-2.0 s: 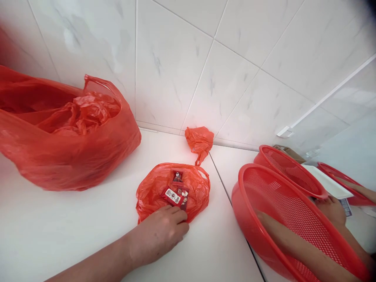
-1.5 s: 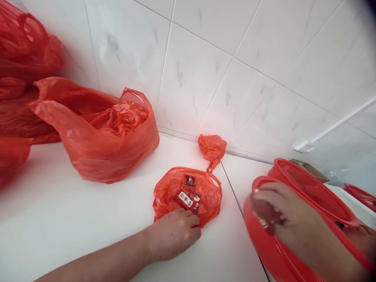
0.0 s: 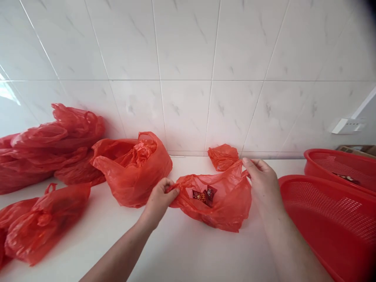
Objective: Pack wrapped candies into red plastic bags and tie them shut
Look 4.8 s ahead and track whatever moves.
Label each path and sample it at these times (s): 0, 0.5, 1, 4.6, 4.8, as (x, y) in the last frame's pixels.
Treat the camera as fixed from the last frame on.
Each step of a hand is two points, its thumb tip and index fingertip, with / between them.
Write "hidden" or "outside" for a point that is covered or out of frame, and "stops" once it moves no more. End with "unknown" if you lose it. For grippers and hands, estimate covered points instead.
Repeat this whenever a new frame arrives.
red plastic bag: (214, 202) (214, 194) (235, 232) (68, 237) (68, 237)
red plastic bag: (223, 157) (223, 157) (223, 157) (225, 164) (214, 173)
left hand: (179, 187)/(174, 190) (165, 151)/(164, 145) (214, 171)/(211, 160) unknown
right hand: (244, 159)/(244, 163) (263, 152)/(262, 154) (226, 184)/(216, 165) (221, 178)/(220, 176) (216, 178)/(217, 192)

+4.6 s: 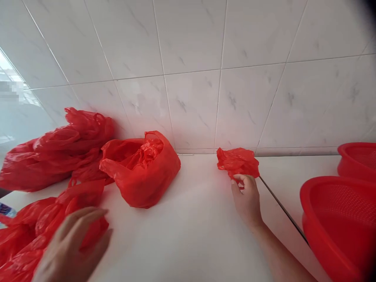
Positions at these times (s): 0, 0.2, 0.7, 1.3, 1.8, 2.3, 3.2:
red plastic bag: (238, 164) (226, 174) (218, 182) (219, 196) (210, 203) (212, 199) (220, 190)
right hand: (234, 180)/(233, 177) (229, 180)/(230, 196) (256, 176)/(258, 192) (229, 199)/(224, 202) (214, 200)/(215, 193) (244, 181)/(236, 183) (223, 188)/(217, 183)

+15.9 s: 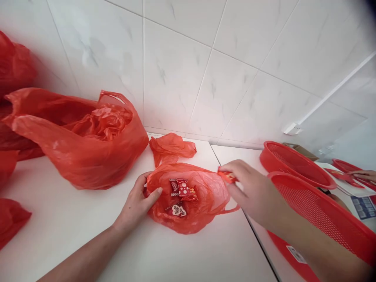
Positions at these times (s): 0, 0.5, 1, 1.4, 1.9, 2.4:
red plastic bag: (188, 198) (188, 200) (200, 194) (207, 203) (207, 207) (203, 206)
orange-red wrapped candy: (227, 176) (180, 205) hidden hidden hidden hidden
left hand: (162, 187)/(157, 174) (155, 182)/(146, 167) (148, 129)/(140, 130) (178, 151)/(177, 145) (199, 181)/(208, 169) (184, 166)/(185, 171)
right hand: (233, 181)/(223, 172) (235, 201)/(249, 183) (266, 161)/(263, 163) (258, 136)/(235, 142) (201, 155)/(195, 175) (207, 172)/(195, 168)

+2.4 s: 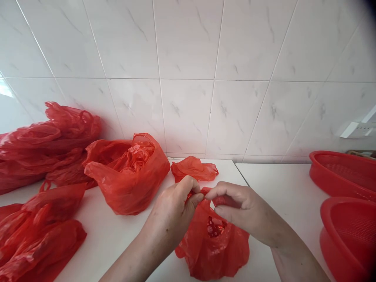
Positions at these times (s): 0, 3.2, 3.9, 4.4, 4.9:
red plastic bag: (214, 243) (79, 204) stops
red plastic bag: (194, 169) (194, 169) (207, 178) (208, 178) (209, 183)
left hand: (195, 195)/(195, 200) (98, 240)/(92, 254) (191, 194)/(194, 196) (174, 192)/(180, 190) (169, 184)/(167, 186)
right hand: (217, 201)/(204, 197) (224, 194)/(223, 195) (223, 189)/(225, 176) (232, 185)/(230, 181) (234, 186)/(235, 186)

